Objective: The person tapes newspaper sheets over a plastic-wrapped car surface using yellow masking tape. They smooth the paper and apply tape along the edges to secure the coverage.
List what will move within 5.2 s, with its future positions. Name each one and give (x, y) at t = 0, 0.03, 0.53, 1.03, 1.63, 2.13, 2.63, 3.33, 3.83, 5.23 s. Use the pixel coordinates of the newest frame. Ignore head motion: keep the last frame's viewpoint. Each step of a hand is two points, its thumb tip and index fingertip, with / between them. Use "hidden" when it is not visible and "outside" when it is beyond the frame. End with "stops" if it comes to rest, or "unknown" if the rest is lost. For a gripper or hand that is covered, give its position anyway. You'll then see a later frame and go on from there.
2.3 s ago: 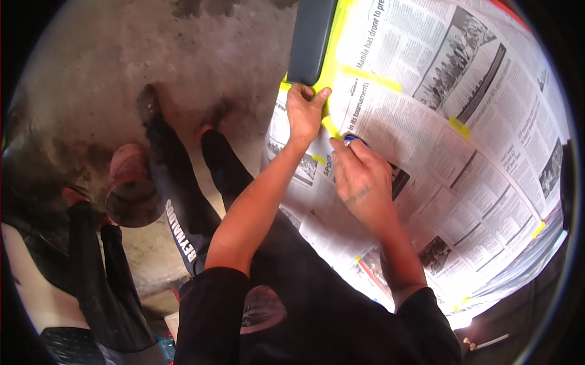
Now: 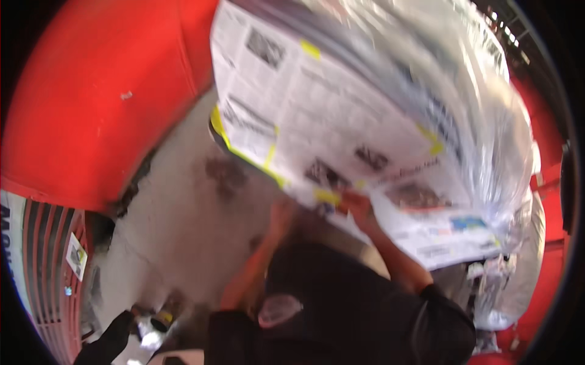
yellow masking tape roll: (331, 203) (330, 197) (291, 193) (212, 178) (219, 166) (214, 202) (190, 218) (226, 276) (291, 260) (544, 194)
left hand: (291, 206)/(293, 203) (293, 198)/(297, 196) (281, 200)/(275, 183) (189, 174)/(192, 159) (146, 130)/(158, 123) (71, 70)/(71, 75) (55, 84)/(55, 92) (196, 231)/(215, 242) (451, 168)/(464, 173) (522, 168)/(526, 153)
right hand: (342, 205)/(336, 195) (343, 196)/(336, 186) (303, 187)/(298, 186) (217, 175)/(216, 180) (225, 162)/(225, 169) (219, 198)/(216, 203) (191, 220)/(189, 223) (224, 278)/(222, 276) (298, 266)/(297, 263) (532, 189)/(532, 187)

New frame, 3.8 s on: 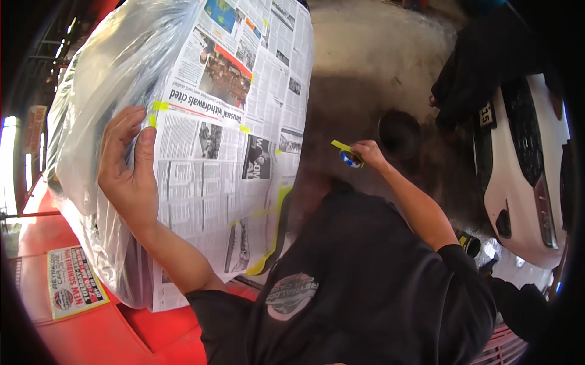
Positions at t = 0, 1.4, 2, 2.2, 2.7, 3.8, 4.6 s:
yellow masking tape roll: (350, 157) outside (104, 55) (95, 121) (161, 323) (181, 308) (123, 279)
folded newspaper sheet: hidden outside (71, 49) (43, 160) (228, 364) (213, 335) (161, 282)
left hand: (145, 127)/(140, 113) (127, 19)/(115, 23) unknown
right hand: (353, 149)/(351, 150) outside unknown

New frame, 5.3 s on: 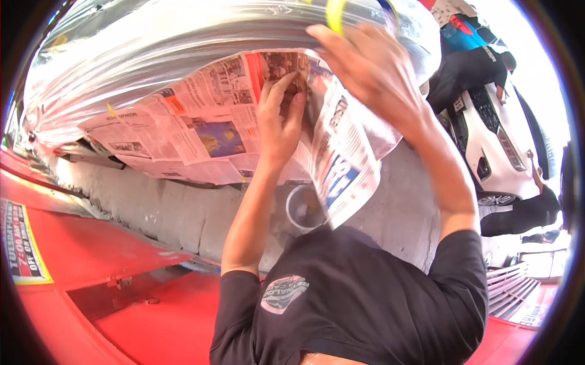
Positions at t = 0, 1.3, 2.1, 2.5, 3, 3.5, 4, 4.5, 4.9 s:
yellow masking tape roll: (360, 16) (394, 66) (314, 51) (288, 34) (331, 113) (344, 92) (353, 73) (374, 70) (372, 57)
folded newspaper sheet: (270, 114) (273, 110) (240, 134) (231, 148) (257, 177) (273, 147) (280, 148) (284, 135) (293, 121)
yellow tape strip: hidden (309, 92) hidden hidden (185, 165) (189, 128) (184, 103) (181, 109) (211, 69)
left hand: (303, 97)/(295, 74) (297, 95)/(293, 94) (239, 116)/(248, 104) (202, 144)/(210, 119) (229, 197)/(188, 180) (231, 142)/(193, 136) (234, 119)/(189, 115) (245, 116)/(191, 119) (268, 94)/(221, 84)
right hand: (335, 53)/(321, 36) (389, 84)/(386, 72) (295, 86)/(264, 62) (281, 80)/(280, 72) (317, 154)/(322, 147) (329, 122)/(329, 117) (338, 99)/(328, 90) (344, 85)/(336, 74) (350, 72)/(340, 58)

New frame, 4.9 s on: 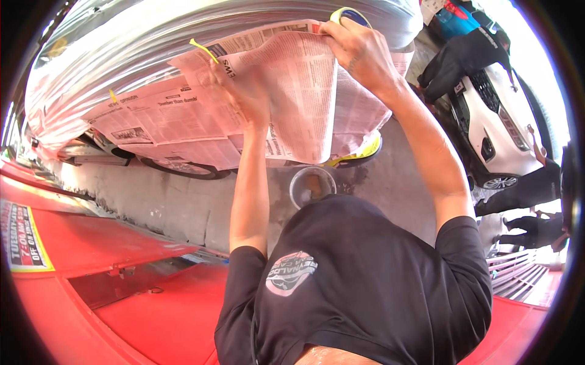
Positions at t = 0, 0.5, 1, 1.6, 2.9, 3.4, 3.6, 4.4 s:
yellow masking tape roll: (351, 22) (359, 21) (340, 29) (347, 29) (355, 53) (358, 83) (349, 93) (334, 63)
folded newspaper sheet: (283, 89) (279, 88) (268, 82) (266, 81) (275, 67) (269, 69) stops
yellow tape strip: (204, 50) (172, 46) (165, 43) (161, 45) (233, 32) (238, 28) (243, 26) (260, 10)
left hand: (259, 71)/(213, 63) (230, 58)/(179, 57) (224, 50)/(174, 53) (210, 56)/(168, 55) (302, 66)/(240, 44) (303, 64)/(245, 40) (304, 62)/(249, 36) (257, 18)/(252, 19)
right hand: (332, 38)/(321, 27) (335, 24)/(334, 17) (335, 35)/(310, 15) (317, 41)/(326, 12) (333, 75)/(317, 61) (336, 94)/(319, 75) (329, 102)/(308, 84) (306, 78)/(297, 39)

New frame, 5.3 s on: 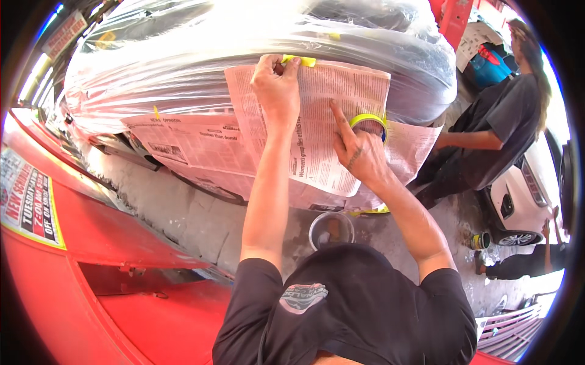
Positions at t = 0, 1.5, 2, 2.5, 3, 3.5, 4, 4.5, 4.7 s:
yellow masking tape roll: (368, 128) (382, 176) (363, 163) (354, 160) (360, 174) (385, 192) (384, 199) (387, 226) (379, 225)
left hand: (297, 59)/(283, 59) (368, 179)/(370, 162) (365, 183)/(363, 167) (361, 183)/(363, 173) (353, 194)/(353, 187) (366, 206)/(371, 184) (373, 204)/(373, 199) (371, 203)/(371, 200) (360, 196)/(361, 186)
right hand: (340, 136)/(336, 102) (395, 190)/(372, 143) (378, 176)/(382, 162) (372, 178)/(375, 169) (383, 180)/(375, 171) (407, 197)/(395, 190) (390, 209)/(388, 206) (385, 207)/(379, 200) (379, 207)/(375, 204)

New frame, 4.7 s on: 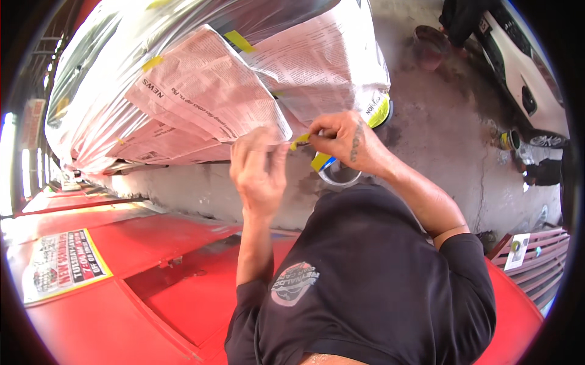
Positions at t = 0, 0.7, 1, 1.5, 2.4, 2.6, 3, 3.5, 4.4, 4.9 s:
yellow masking tape roll: (324, 161) (288, 140) (284, 131) (287, 124) (319, 138) (320, 129) (334, 114) (346, 124) (311, 143) (292, 156)
yellow tape strip: (300, 141) (292, 110) (293, 99) (293, 96) (289, 104) stops
left hand: (274, 140)/(266, 130) (283, 96)/(270, 72) (287, 100)/(268, 69) (293, 97)/(265, 72) (296, 143)/(303, 123) (308, 143)/(310, 127) (335, 143)/(343, 131) (348, 148)/(347, 134) (315, 162)/(311, 150) (294, 171)/(276, 154)
right hand: (314, 140)/(313, 136) (295, 115)/(295, 117) (297, 105)/(294, 108) (298, 100)/(298, 102) (325, 149)/(318, 132) (337, 137)/(338, 125) (359, 132)/(363, 119) (371, 140)/(372, 125) (336, 141)/(335, 134) (309, 157)/(304, 155)

